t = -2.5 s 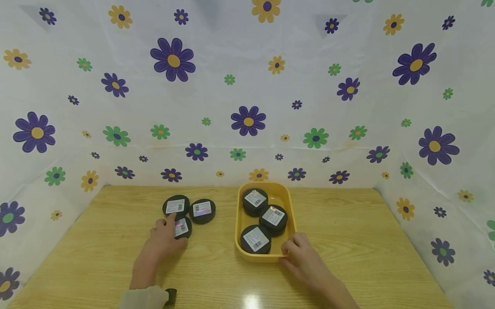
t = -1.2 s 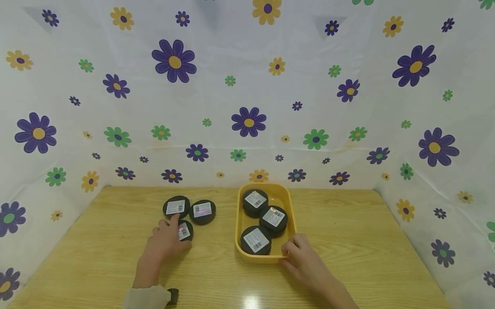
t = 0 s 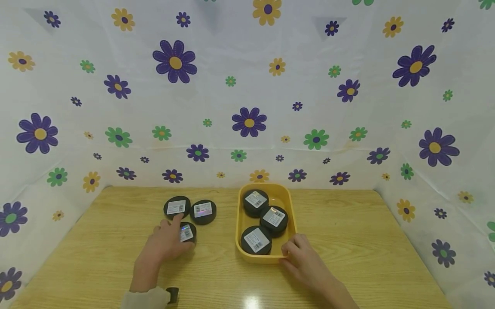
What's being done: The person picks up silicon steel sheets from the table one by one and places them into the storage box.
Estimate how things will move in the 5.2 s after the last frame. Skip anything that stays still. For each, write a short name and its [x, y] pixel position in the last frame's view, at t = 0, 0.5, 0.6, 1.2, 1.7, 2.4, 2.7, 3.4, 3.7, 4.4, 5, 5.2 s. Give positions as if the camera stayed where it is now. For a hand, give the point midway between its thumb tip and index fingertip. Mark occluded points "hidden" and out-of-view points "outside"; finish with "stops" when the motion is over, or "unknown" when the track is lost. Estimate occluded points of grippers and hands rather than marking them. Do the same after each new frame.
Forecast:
black round disc with white label: [186, 233] [188, 229] [189, 229] [193, 228] [198, 225] [214, 225] [222, 228] [234, 230] [240, 230] [253, 231] [258, 232] [258, 232]
left hand: [184, 225] [187, 222] [187, 222] [192, 220] [196, 217] [213, 218] [219, 220] [230, 222] [236, 222] [250, 224] [254, 225] [255, 225]

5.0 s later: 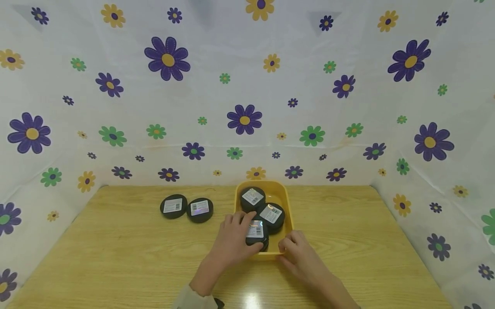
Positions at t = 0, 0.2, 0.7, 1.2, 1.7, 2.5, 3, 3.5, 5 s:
left hand: [251, 223] [251, 223] [251, 225] [252, 226] [251, 226] [251, 227] [250, 226] [251, 226] [237, 217]

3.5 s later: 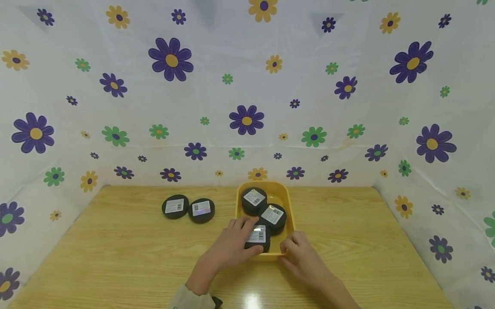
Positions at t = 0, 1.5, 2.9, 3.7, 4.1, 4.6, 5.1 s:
black round disc with white label: [175, 206] [175, 206] [177, 206] [179, 206] [179, 205] [176, 213] [178, 225]
left hand: [253, 227] [239, 218] [176, 200] [178, 200] [177, 200] [175, 206] [176, 219]

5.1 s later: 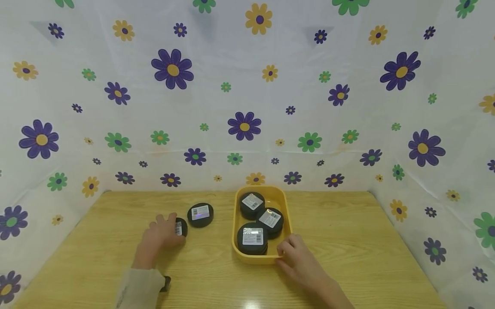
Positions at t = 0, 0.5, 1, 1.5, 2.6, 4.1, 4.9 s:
black round disc with white label: [177, 228] [184, 236] [187, 237] [195, 229] [233, 196] [253, 199] [253, 199]
left hand: [176, 222] [182, 230] [185, 231] [193, 221] [230, 190] [249, 192] [247, 194]

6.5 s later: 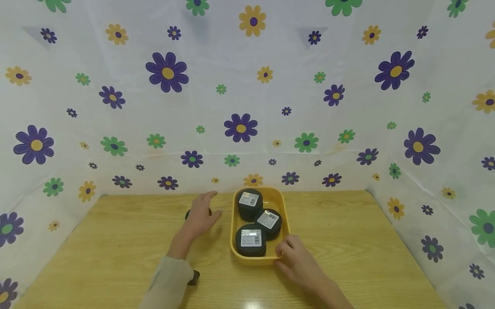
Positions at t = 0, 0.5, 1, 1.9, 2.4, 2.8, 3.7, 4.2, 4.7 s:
black round disc with white label: [198, 215] [198, 215] [198, 214] [198, 214] [200, 214] [200, 214] [203, 220] [205, 223] [207, 225]
left hand: [213, 198] [200, 205] [192, 205] [195, 210] [199, 211] [198, 213] [197, 218] [200, 221] [204, 222]

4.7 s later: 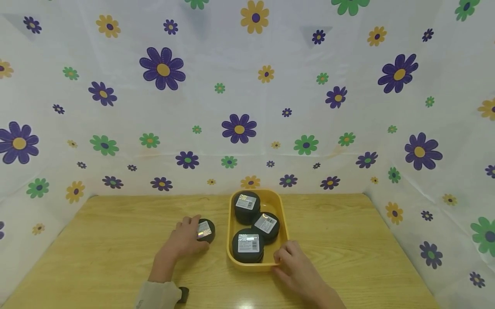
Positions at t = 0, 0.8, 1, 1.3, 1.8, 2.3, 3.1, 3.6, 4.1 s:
black round disc with white label: [203, 230] [208, 233] [209, 231] [211, 227] [213, 220] [224, 217] [241, 214] [249, 214] [261, 213]
left hand: [200, 226] [206, 226] [207, 225] [208, 221] [211, 214] [221, 212] [236, 209] [245, 210] [256, 210]

